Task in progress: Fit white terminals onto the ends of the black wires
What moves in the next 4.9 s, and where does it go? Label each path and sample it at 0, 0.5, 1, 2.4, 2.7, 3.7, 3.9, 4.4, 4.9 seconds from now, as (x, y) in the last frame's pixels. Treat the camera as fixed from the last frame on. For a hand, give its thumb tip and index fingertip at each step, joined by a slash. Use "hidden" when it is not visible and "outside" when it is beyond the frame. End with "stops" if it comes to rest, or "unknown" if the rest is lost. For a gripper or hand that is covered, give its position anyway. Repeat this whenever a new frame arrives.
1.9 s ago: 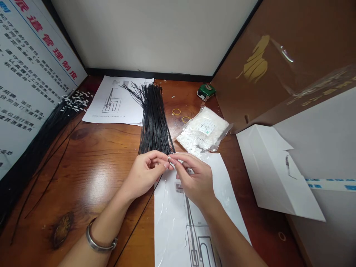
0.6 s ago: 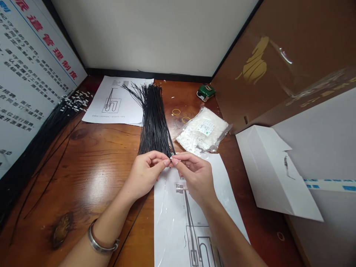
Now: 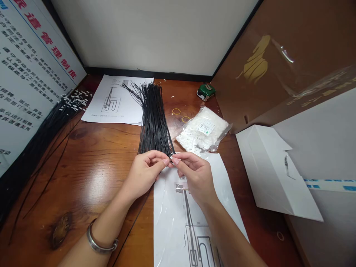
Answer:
thin black wire: (141, 209) (140, 210) (141, 210) (140, 211) (139, 210) (55, 151) stops
thin black wire: hidden hidden hidden hidden hidden hidden (168, 130) (165, 162) (179, 192)
left hand: (171, 160)/(170, 163) (171, 160)/(169, 164) (171, 161)/(169, 165) (171, 160)/(170, 165) (173, 164)/(174, 160) (87, 128)/(111, 122) (158, 154)/(164, 157) (172, 157)/(174, 167) (164, 149)/(171, 151)
right hand: (172, 159)/(172, 158) (173, 160)/(174, 161) (172, 160)/(172, 161) (171, 161)/(171, 161) (187, 150)/(187, 150) (176, 160)/(183, 167) (180, 161)/(184, 170) (171, 172)/(178, 182) (182, 170)/(168, 177)

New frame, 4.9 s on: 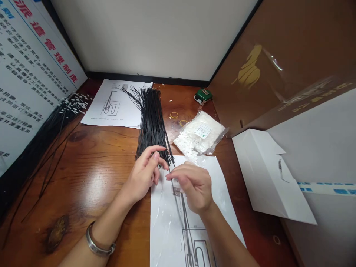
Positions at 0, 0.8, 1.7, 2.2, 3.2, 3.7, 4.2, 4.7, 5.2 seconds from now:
thin black wire: (175, 194) (168, 211) (135, 214) (136, 214) (141, 216) (141, 216) (142, 215) (142, 215) (145, 214)
left hand: (161, 152)/(168, 154) (163, 153)/(164, 157) (171, 169)/(171, 180) (170, 164)/(169, 171) (173, 170)/(174, 177) (171, 167)/(172, 182) (173, 170)/(171, 177) stops
right hand: (178, 173)/(165, 180) (176, 169)/(162, 174) (174, 159)/(171, 164) (174, 161)/(171, 159) (178, 158)/(177, 158) (177, 158)/(176, 163) (176, 159)/(173, 161) (178, 157)/(175, 159) (173, 161)/(169, 162)

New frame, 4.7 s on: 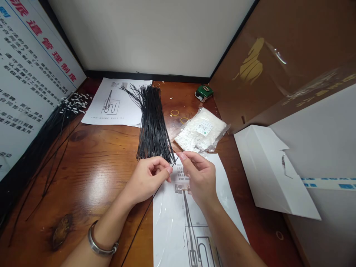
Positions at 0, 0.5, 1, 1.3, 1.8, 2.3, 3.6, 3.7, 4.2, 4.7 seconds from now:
thin black wire: (145, 213) (148, 212) (149, 211) (150, 210) (160, 211) (162, 212) (161, 210) (154, 210) stops
small white terminal: hidden hidden hidden hidden (199, 145) (183, 150) (170, 158) stops
left hand: (173, 167)/(171, 175) (172, 167)/(171, 176) (171, 162)/(172, 163) (171, 161)/(172, 162) (172, 162)/(171, 164) (172, 162)/(171, 166) (170, 161)/(169, 166) stops
right hand: (179, 155)/(176, 156) (174, 159)/(171, 160) (207, 148)/(204, 145) (205, 148)/(202, 144) (201, 147)/(199, 145) (185, 152)/(184, 149) (172, 160)/(172, 158) (172, 160)/(172, 158) (174, 158)/(172, 157) (173, 160)/(169, 152)

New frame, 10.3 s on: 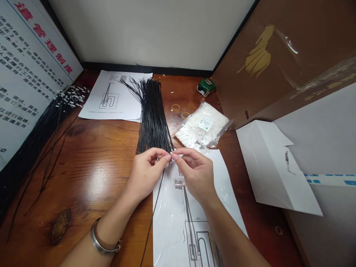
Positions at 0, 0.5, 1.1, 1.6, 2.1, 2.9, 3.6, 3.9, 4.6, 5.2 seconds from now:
thin black wire: (155, 208) (155, 207) (149, 207) (151, 208) (150, 209) stops

